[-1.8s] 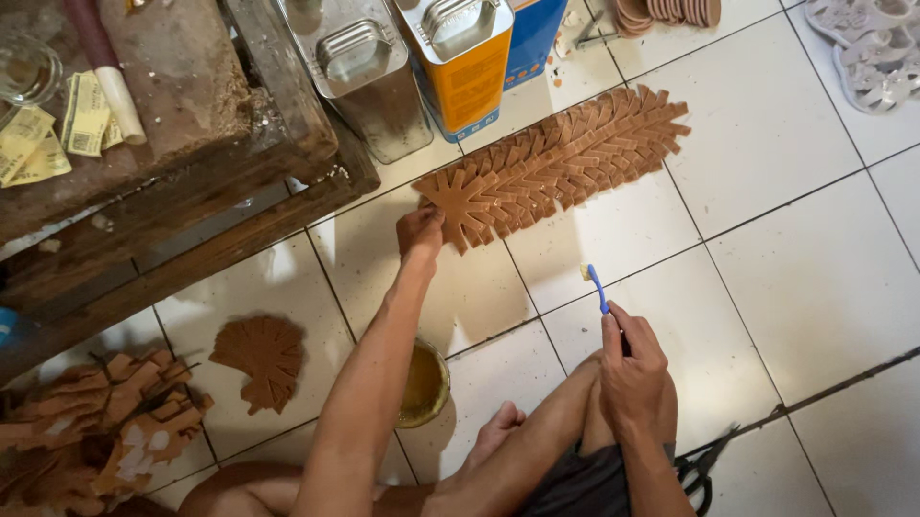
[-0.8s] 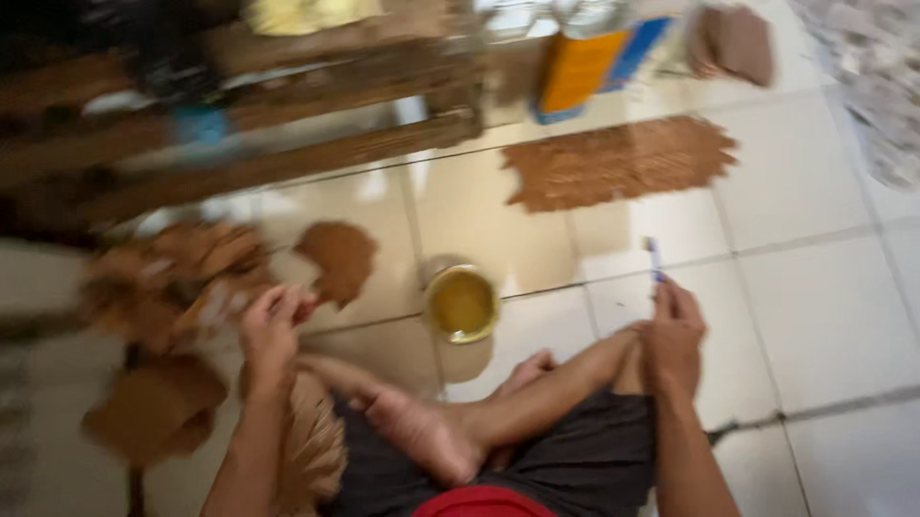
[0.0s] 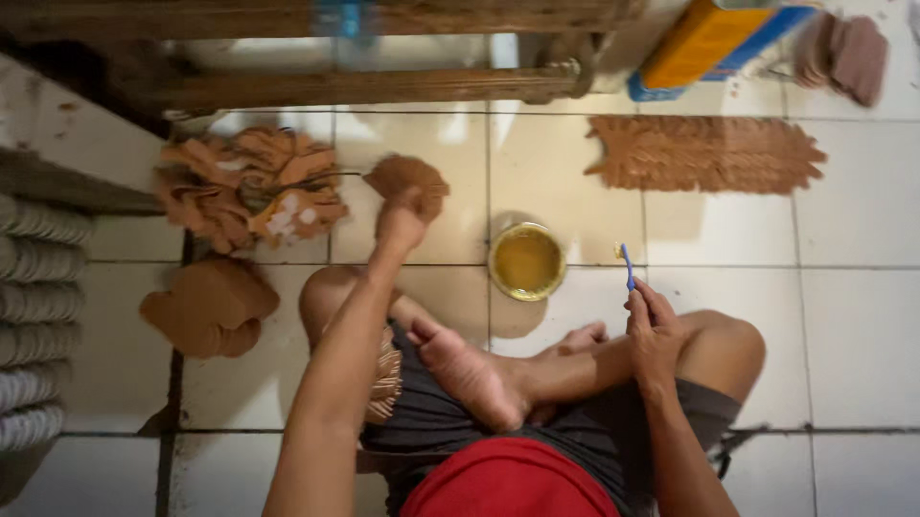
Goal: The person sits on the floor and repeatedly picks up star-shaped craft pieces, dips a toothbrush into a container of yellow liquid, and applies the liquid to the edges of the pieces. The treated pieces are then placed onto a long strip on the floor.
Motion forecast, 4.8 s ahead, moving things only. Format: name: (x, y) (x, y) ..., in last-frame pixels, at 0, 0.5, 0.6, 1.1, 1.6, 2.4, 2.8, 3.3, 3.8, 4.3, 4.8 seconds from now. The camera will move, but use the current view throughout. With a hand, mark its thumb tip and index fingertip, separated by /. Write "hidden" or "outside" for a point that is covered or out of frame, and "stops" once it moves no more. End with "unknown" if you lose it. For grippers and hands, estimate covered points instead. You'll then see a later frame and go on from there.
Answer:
blue toothbrush: (630, 277) (567, 274) (561, 276) (662, 281) (629, 341) (626, 310) (627, 354) (636, 323) (635, 366) (657, 348) (575, 293)
brown star-shaped cutout: (373, 383) (373, 383) (373, 383) (374, 384) (538, 372) (532, 394) (535, 366) (539, 376) (521, 354) (520, 356) (468, 331)
left hand: (436, 198)/(424, 183) (365, 355)/(336, 329) (383, 402)/(335, 376) (372, 386)/(368, 371) (551, 348)/(557, 321) (543, 371)/(553, 329) (541, 361)/(554, 332) (545, 373)/(561, 345) (540, 360)/(543, 337) (540, 362)/(548, 337) (503, 352)/(517, 334)
right hand: (633, 296)/(633, 281) (583, 287)/(578, 275) (570, 288)/(569, 277) (676, 307)/(668, 284) (647, 363)/(646, 334) (644, 337)/(637, 313) (645, 375)/(641, 349) (655, 351)/(651, 321) (652, 386)/(646, 360) (679, 377)/(675, 348) (586, 304)/(583, 290)

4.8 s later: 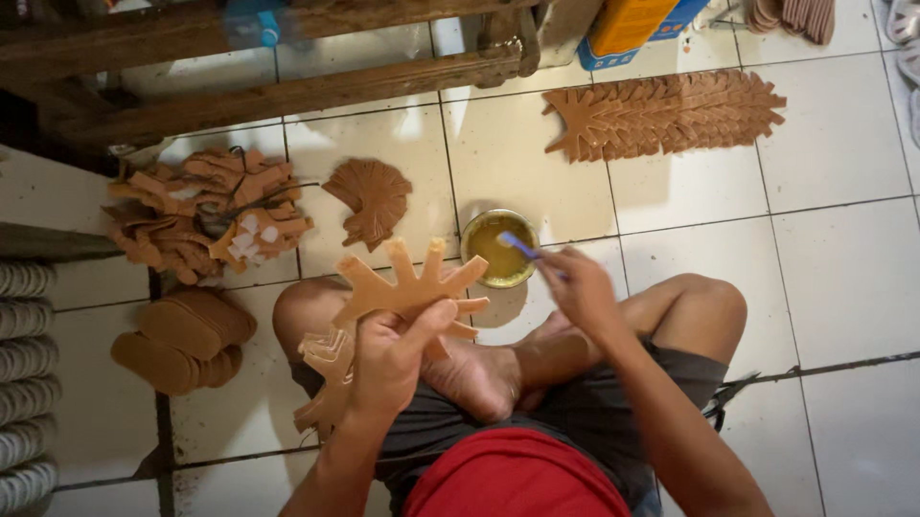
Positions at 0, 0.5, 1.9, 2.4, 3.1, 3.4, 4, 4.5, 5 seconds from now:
blue toothbrush: (532, 254) (625, 253) (577, 281) (572, 268) (574, 278) (589, 277) (607, 262) (529, 255) (598, 279)
brown star-shaped cutout: (413, 294) (403, 282) (463, 291) (472, 287) (457, 282) (455, 280) (454, 279) (420, 278) (456, 256)
left hand: (445, 308)/(460, 291) (439, 292)/(441, 258) (485, 292)/(501, 264) (490, 292)/(506, 266) (481, 276)/(488, 251) (479, 275)/(481, 245) (465, 279)/(466, 260) (454, 276)/(461, 264) (481, 254)/(494, 249)
right hand: (543, 263)/(540, 250) (636, 269)/(634, 253) (590, 303)/(581, 276) (598, 295)/(590, 271) (590, 304)/(583, 278) (600, 301)/(595, 274) (619, 283)/(611, 262) (543, 268)/(535, 258) (610, 304)/(610, 277)

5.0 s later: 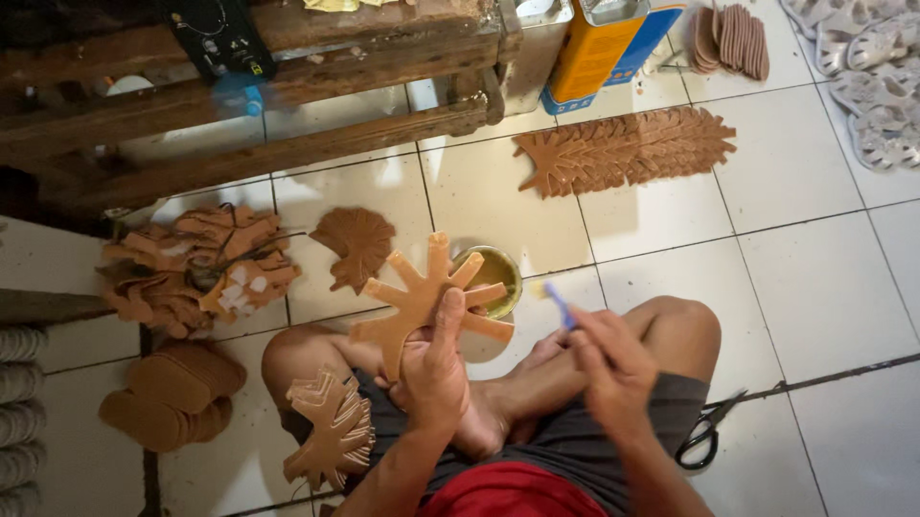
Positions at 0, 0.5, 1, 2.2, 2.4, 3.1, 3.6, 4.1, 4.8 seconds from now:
blue toothbrush: (565, 313) (540, 310) (580, 295) (540, 303) (627, 273) (676, 277) (663, 287) (658, 294) (659, 286)
brown star-shaped cutout: (428, 300) (416, 305) (424, 304) (425, 300) (431, 286) (538, 194) (538, 176) stops
left hand: (451, 297)/(465, 291) (445, 294)/(452, 278) (446, 298)/(464, 290) (462, 296)/(469, 277) (461, 292)/(475, 290) (501, 219)/(506, 221) (508, 199)/(510, 204) (504, 208)/(506, 215) (432, 237)/(428, 226)
right hand: (579, 336)/(576, 310) (552, 328)/(549, 301) (568, 319)/(554, 309) (555, 325)/(552, 304) (630, 282)/(617, 280) (680, 293)/(675, 282) (664, 304)/(664, 294) (661, 308)/(663, 297) (663, 299)/(664, 290)

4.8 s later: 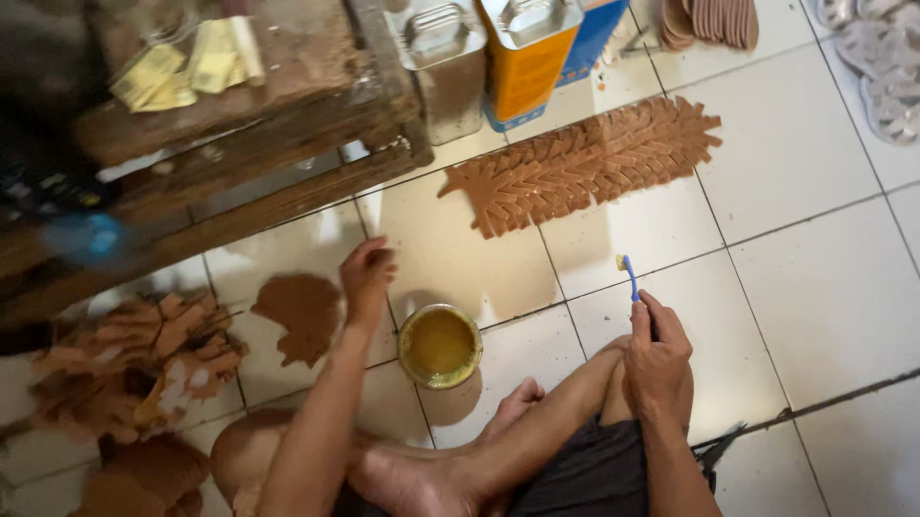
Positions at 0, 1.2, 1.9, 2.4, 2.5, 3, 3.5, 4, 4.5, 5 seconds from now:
blue toothbrush: (634, 290) (634, 280) (493, 322) (591, 356) (542, 388) (503, 402) (515, 377) (541, 331) (572, 333) (558, 358)
brown star-shaped cutout: (302, 312) (302, 312) (284, 308) (408, 454) (406, 511) outside outside outside outside outside
left hand: (389, 253)/(385, 241) (333, 290)/(318, 292) (305, 294)/(300, 287) (423, 399)/(437, 377) (429, 431)/(442, 389) (420, 454)/(434, 396) (419, 443)/(442, 387) (418, 451)/(439, 397) (421, 461)/(420, 467) (403, 486)/(407, 485)
right hand: (639, 305)/(641, 293) (644, 302)/(646, 287) (507, 335)/(500, 322) (616, 381)/(609, 355) (566, 406)/(555, 381) (530, 412)/(515, 388) (531, 397)/(519, 371) (557, 357)/(553, 331) (585, 358)/(575, 333) (575, 381)/(561, 358)

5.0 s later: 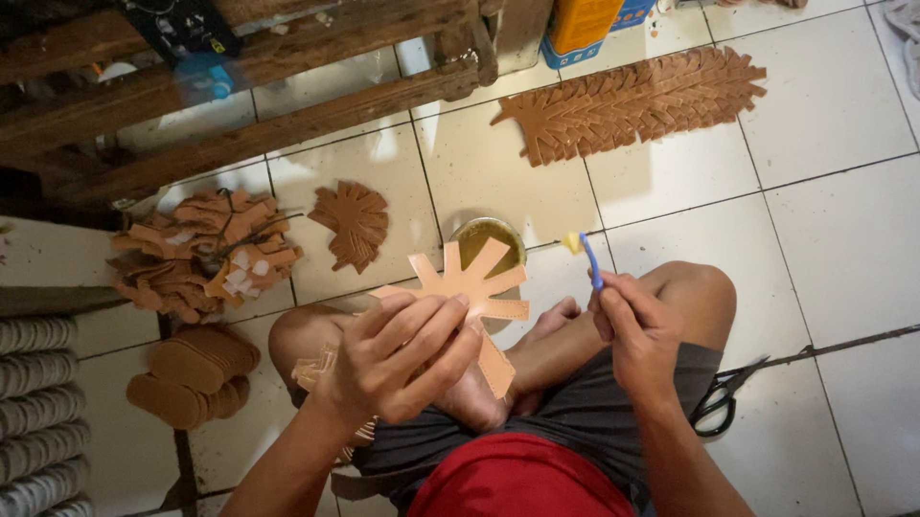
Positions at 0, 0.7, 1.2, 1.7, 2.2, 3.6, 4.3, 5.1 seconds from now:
blue toothbrush: (595, 273) (563, 377) (583, 378) (616, 395) (668, 376) (555, 305) (556, 303) (572, 308)
brown star-shaped cutout: (461, 299) (477, 311) (486, 318) (488, 315) (466, 312) (485, 370) (473, 353) (456, 333)
left hand: (465, 332)/(474, 321) (474, 352)/(486, 336) (478, 362)/(486, 340) (481, 357)/(489, 337) (456, 316)/(456, 304) (486, 353)/(499, 322) (478, 349)/(493, 309) (457, 334)/(476, 300)
right hand: (609, 294)/(598, 273) (538, 380)/(512, 344) (539, 382)/(524, 371) (573, 390)/(540, 379) (622, 381)/(591, 362) (581, 324)/(564, 296) (577, 319)/(563, 296) (593, 327)/(581, 304)

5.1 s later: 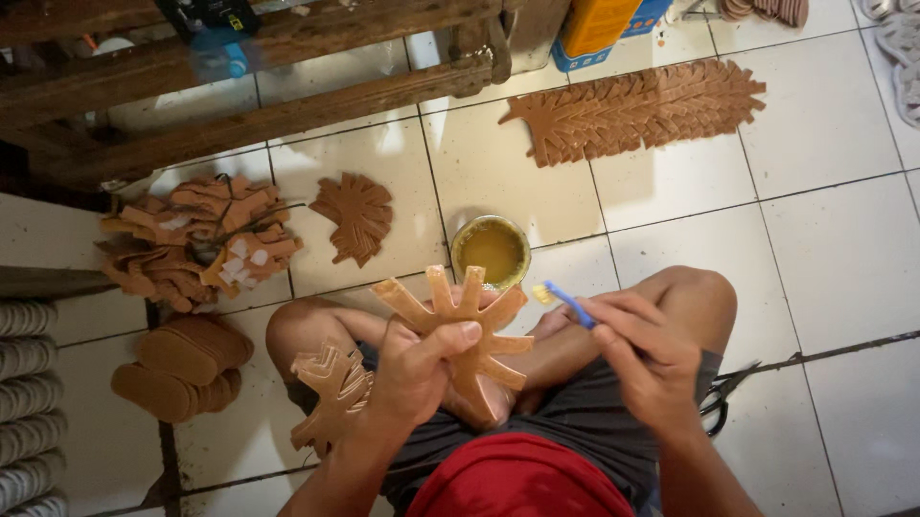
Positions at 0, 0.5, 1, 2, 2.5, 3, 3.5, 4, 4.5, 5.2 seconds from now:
blue toothbrush: (579, 312) (557, 311) (574, 305) (646, 263) (604, 266) (550, 289) (619, 266) (562, 292) (681, 249) (546, 283)
brown star-shaped cutout: (463, 333) (465, 337) (461, 335) (441, 290) (443, 296) (445, 296) (429, 287) (440, 288) (432, 275) (425, 267)
left hand: (466, 333)/(484, 300) (467, 325)/(487, 292) (462, 327)/(480, 292) (461, 298)/(461, 271) (470, 302)/(474, 272) (469, 302)/(478, 273) (449, 291)/(443, 268) (457, 290)/(459, 259) (431, 281)/(444, 255) (463, 275)/(466, 261)
right hand: (600, 331)/(589, 307) (576, 328)/(562, 306) (589, 315)/(578, 292) (661, 288)/(660, 267) (620, 286)/(613, 267) (571, 306)/(562, 281) (626, 290)/(617, 271) (585, 309)/(575, 284) (678, 266)/(658, 256) (562, 305)/(556, 283)

